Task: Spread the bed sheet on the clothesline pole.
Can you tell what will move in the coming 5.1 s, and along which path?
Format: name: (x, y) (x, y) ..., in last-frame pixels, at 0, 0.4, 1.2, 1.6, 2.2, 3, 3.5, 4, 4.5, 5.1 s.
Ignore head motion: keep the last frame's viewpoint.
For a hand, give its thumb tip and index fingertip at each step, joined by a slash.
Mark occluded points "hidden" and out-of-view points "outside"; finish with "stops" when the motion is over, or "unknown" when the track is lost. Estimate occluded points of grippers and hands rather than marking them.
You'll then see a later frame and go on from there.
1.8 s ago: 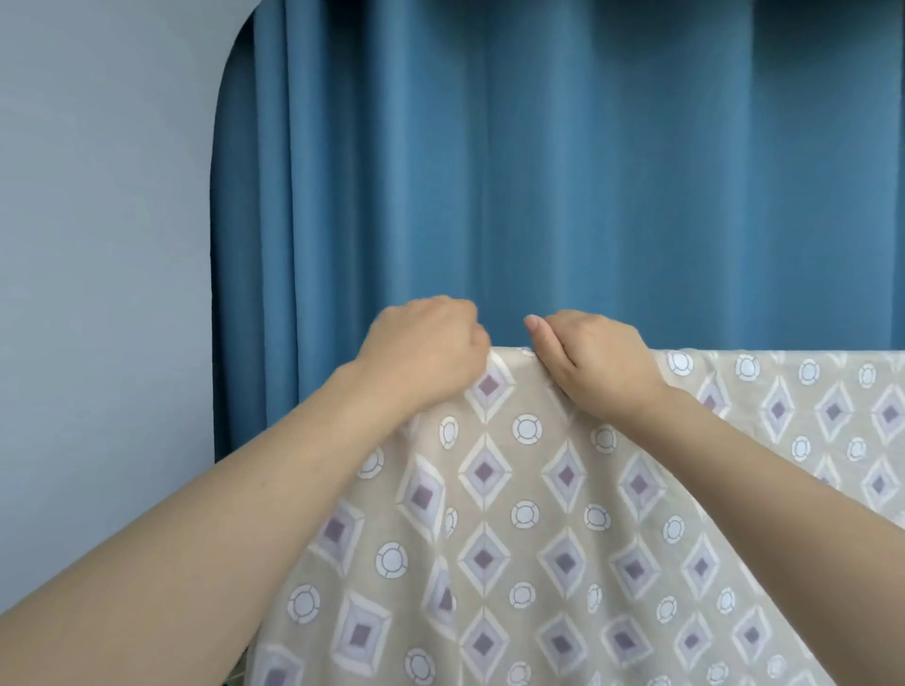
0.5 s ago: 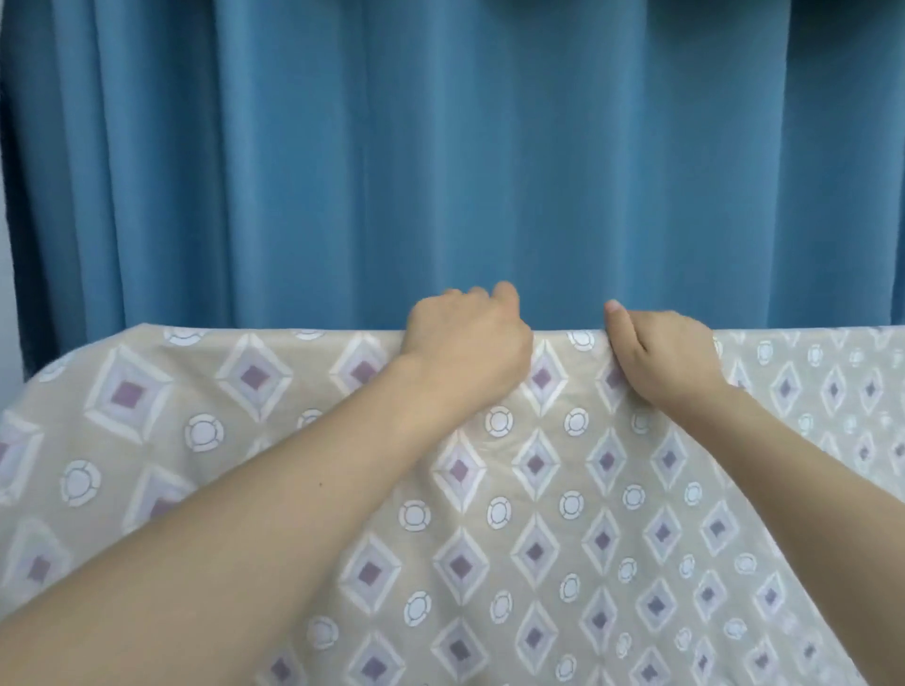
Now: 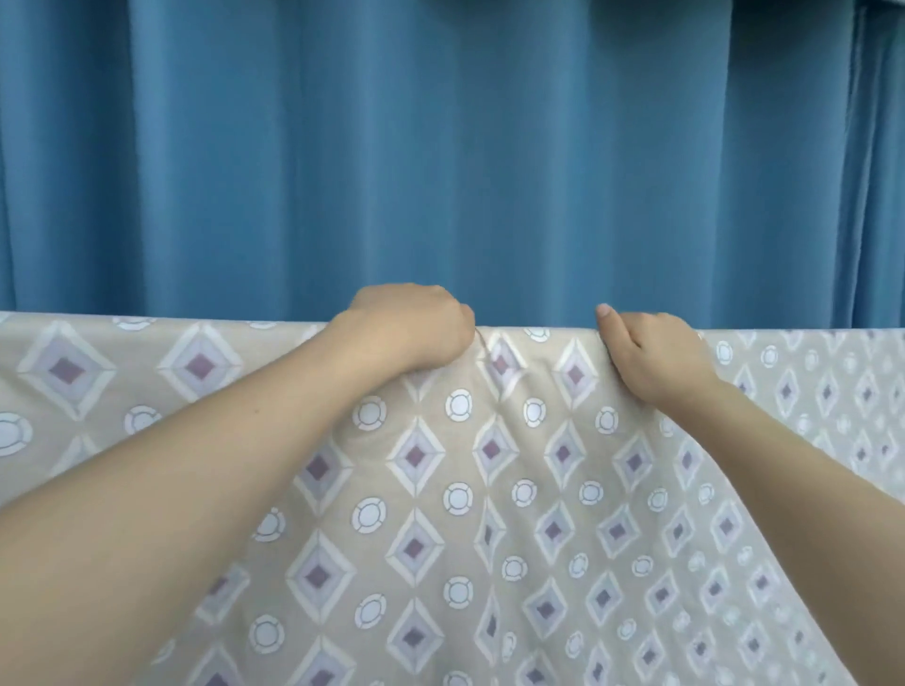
beige patterned bed sheet: (481, 502) (554, 491) (662, 477) (725, 469) (759, 466) (843, 452) (878, 452) outside outside outside
left hand: (440, 303)/(439, 328) (559, 318)/(549, 343) (638, 308)/(642, 330) (732, 320)/(720, 338) (825, 324)/(784, 342) (894, 316)/(866, 341) outside outside outside outside
right hand: (603, 300)/(635, 353) (606, 284)/(627, 338) (757, 308)/(773, 352) (740, 306)/(778, 343) (812, 311)/(843, 341) (896, 308)/outside outside outside outside outside

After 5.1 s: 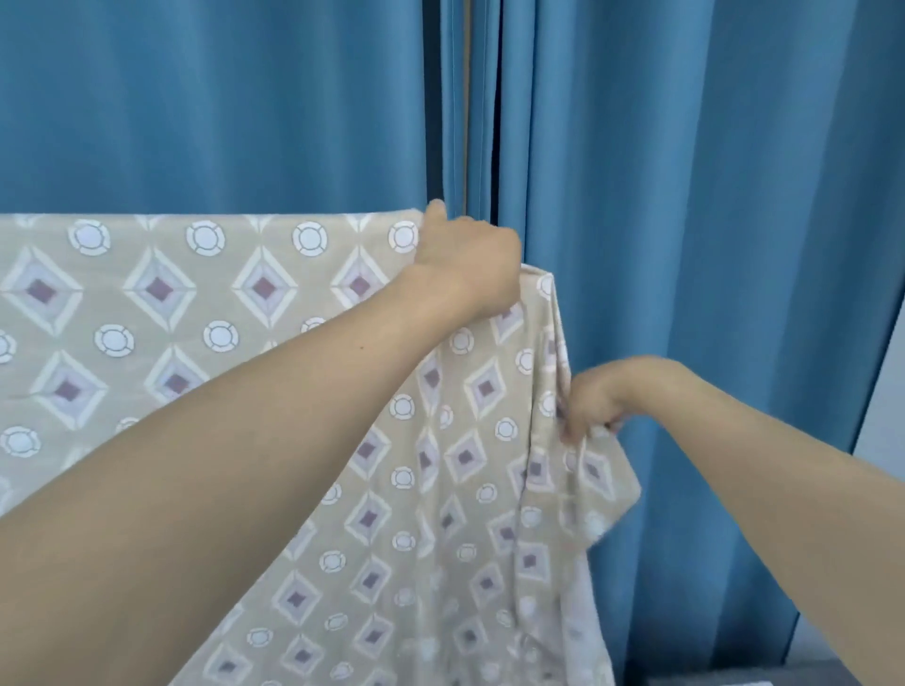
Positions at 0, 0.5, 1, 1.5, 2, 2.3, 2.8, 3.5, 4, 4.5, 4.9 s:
beige patterned bed sheet: (368, 453) (392, 451) (387, 442) (365, 438) (358, 436) (369, 441) (366, 449) (378, 453) (380, 444) (370, 447) (392, 467)
left hand: (497, 264)/(489, 276) (507, 248)/(511, 255) (492, 258)/(515, 259) (479, 230)/(461, 215) (481, 222)/(494, 219) (510, 251)/(505, 270) (501, 282)/(509, 296) (514, 243)/(517, 264) (513, 257)/(515, 264) (504, 289)/(487, 307) (549, 277)/(548, 262)
right hand: (570, 441)/(568, 437) (626, 447)/(630, 453) (625, 252)/(612, 248) (536, 269)/(539, 266) (506, 315)/(485, 286) (514, 331)/(492, 308) (521, 363)/(506, 361) (560, 385)/(534, 373) (594, 333)/(573, 328) (572, 281)/(564, 290) (594, 293)/(586, 276)

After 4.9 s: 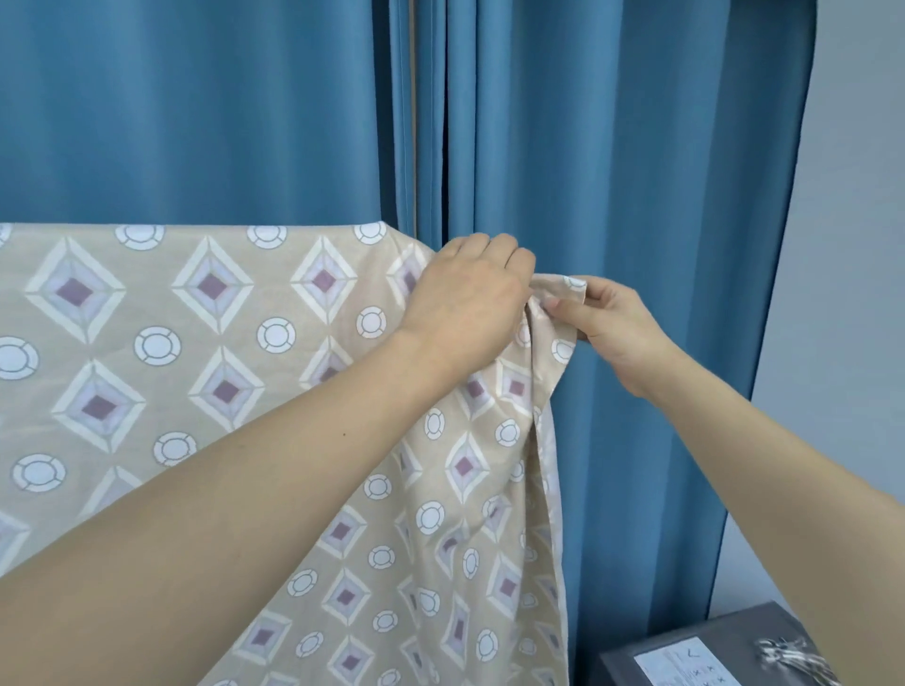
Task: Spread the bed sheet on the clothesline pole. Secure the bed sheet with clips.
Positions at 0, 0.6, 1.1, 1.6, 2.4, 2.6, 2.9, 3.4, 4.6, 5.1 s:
beige patterned bed sheet: (368, 474) (223, 441) stops
metal clothes clip: (775, 655) (775, 655) (775, 655) (775, 655) (750, 623) (742, 618) (730, 609) (741, 617) (709, 565) (658, 535)
metal clothes clip: hidden outside outside outside outside (855, 656) (823, 657) (833, 667) (836, 616) (745, 612)
metal clothes clip: (806, 662) (806, 662) (806, 662) (806, 662) (806, 662) (806, 662) (788, 661) (823, 669) (817, 626) (723, 627)
left hand: (508, 291)/(506, 277) (743, 393)/(731, 369) (844, 593)/(832, 558) (799, 641)/(778, 618) (759, 621)/(751, 617) (758, 615)/(743, 606) (743, 606)/(730, 602) (757, 609)/(738, 598) (734, 568)/(718, 567) (684, 524)/(656, 536)
right hand: (545, 304)/(536, 289) (819, 470)/(838, 434) outside (862, 667)/(877, 659) (866, 683)/outside (818, 654)/(824, 653) (787, 677)/(813, 677) outside/(839, 685) (792, 610)/(828, 626) (699, 600)/(720, 612)

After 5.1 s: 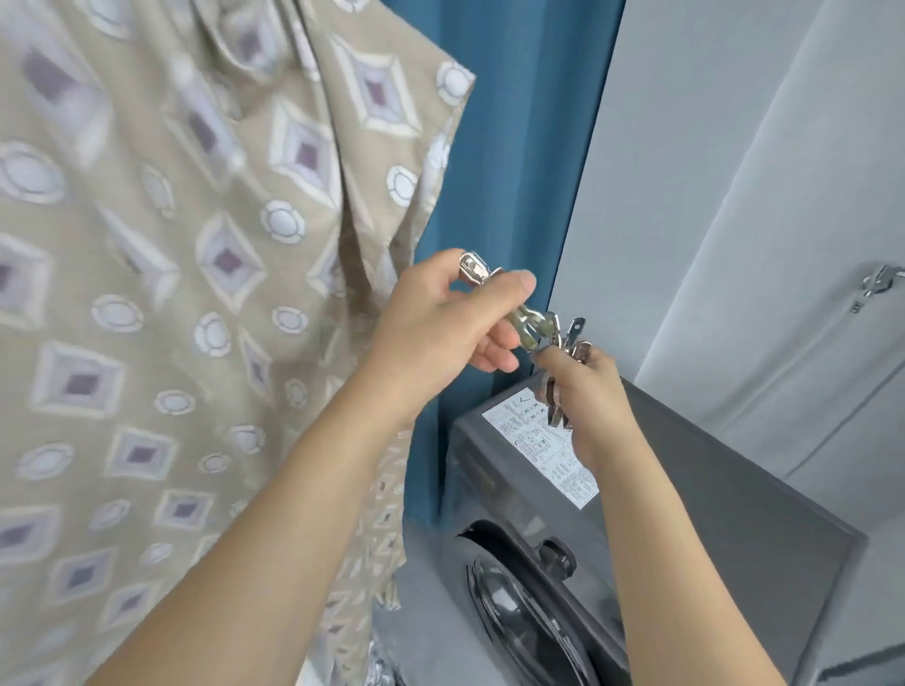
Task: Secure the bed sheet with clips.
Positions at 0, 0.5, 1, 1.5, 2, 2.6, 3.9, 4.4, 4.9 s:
beige patterned bed sheet: (184, 339) (184, 339) (184, 339) (184, 339) (184, 339) outside outside outside outside
metal clothes clip: (506, 300) (259, 105) outside outside outside outside outside outside outside
metal clothes clip: (574, 354) (524, 274) (244, 116) (359, 97) (289, 82) outside outside outside hidden
metal clothes clip: (556, 371) (487, 296) (189, 139) (305, 117) (230, 91) outside outside outside hidden
left hand: (535, 277)/(505, 299) (279, 49)/(223, 90) outside outside unknown
right hand: (537, 355)/(554, 359) (464, 248)/(494, 272) (136, 59)/(138, 70) (226, 69)/(276, 74) (153, 27)/(217, 58) outside outside outside unknown

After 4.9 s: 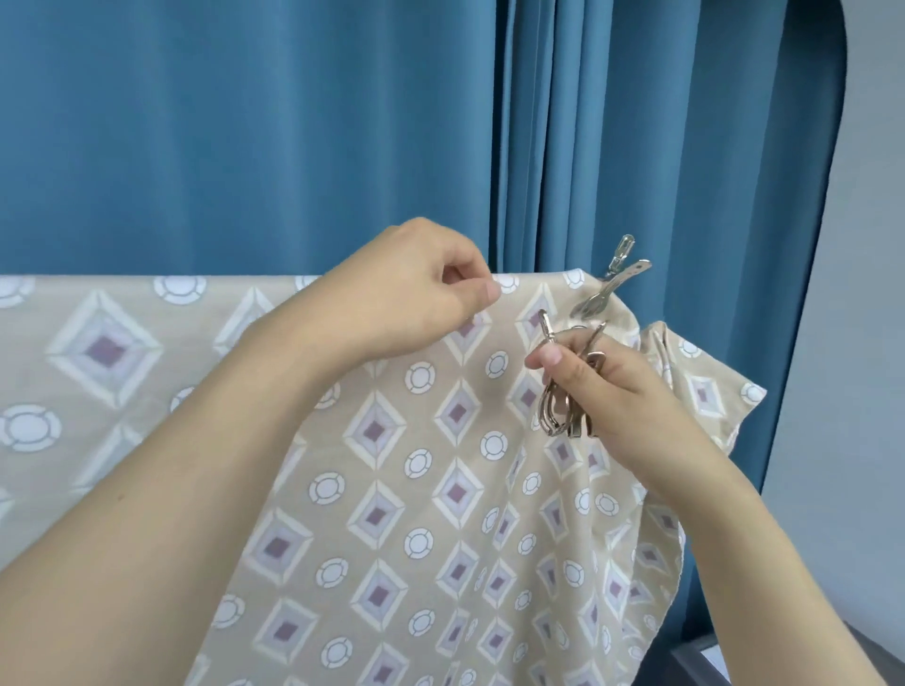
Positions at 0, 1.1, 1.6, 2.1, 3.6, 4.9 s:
metal clothes clip: (583, 389) outside outside hidden hidden hidden
metal clothes clip: (556, 379) outside outside hidden hidden hidden
left hand: (502, 281)/(496, 301) outside unknown
right hand: (546, 345)/(528, 361) outside outside unknown

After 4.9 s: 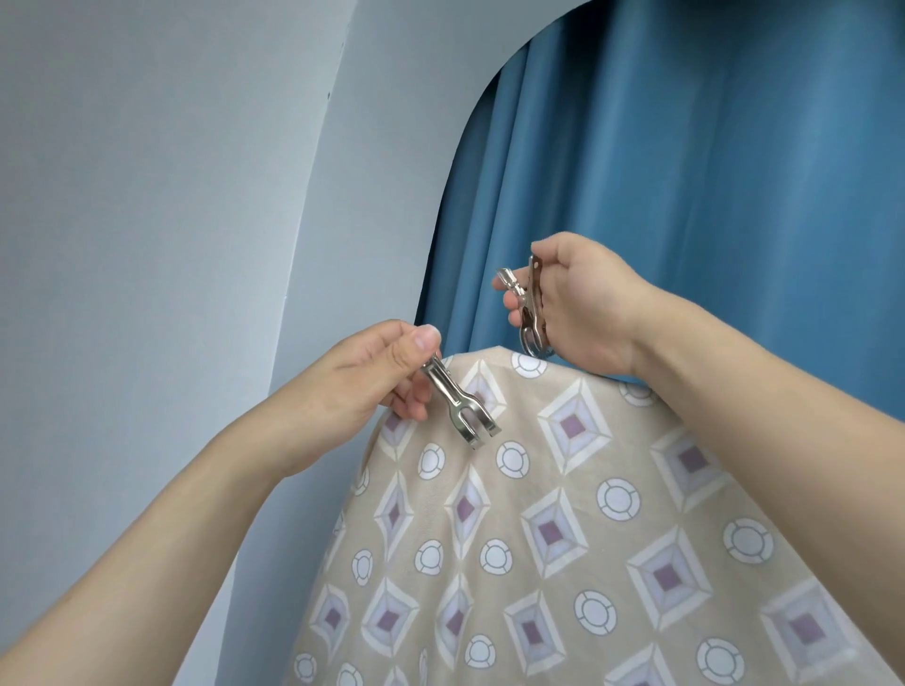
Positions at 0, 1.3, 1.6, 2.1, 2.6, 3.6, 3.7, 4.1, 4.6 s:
beige patterned bed sheet: (566, 537) (566, 537) (566, 537) (566, 537) (566, 537) (412, 655) (393, 660) (368, 674) (376, 683)
metal clothes clip: (530, 307) (511, 299) (500, 304) (487, 343) (465, 326) (488, 335) stops
metal clothes clip: (458, 400) (456, 393) (447, 394) (424, 403) (383, 428) (269, 555) (268, 548) (285, 546) (306, 596)
left hand: (435, 334)/(439, 371) (424, 328)/(435, 365) (416, 331)/(428, 367) (391, 343)/(407, 381) (345, 377)/(365, 397) (256, 508)/(257, 525) (248, 518)/(255, 526) (255, 509)/(267, 522) (286, 553)/(293, 567)
right hand: (528, 249)/(504, 283) (492, 220)/(487, 266) (495, 227)/(485, 264) (452, 271)/(458, 318) (419, 319)/(445, 293) (367, 486)/(372, 501) (369, 475)/(371, 490) (335, 515)/(365, 496) (333, 564)/(353, 537)

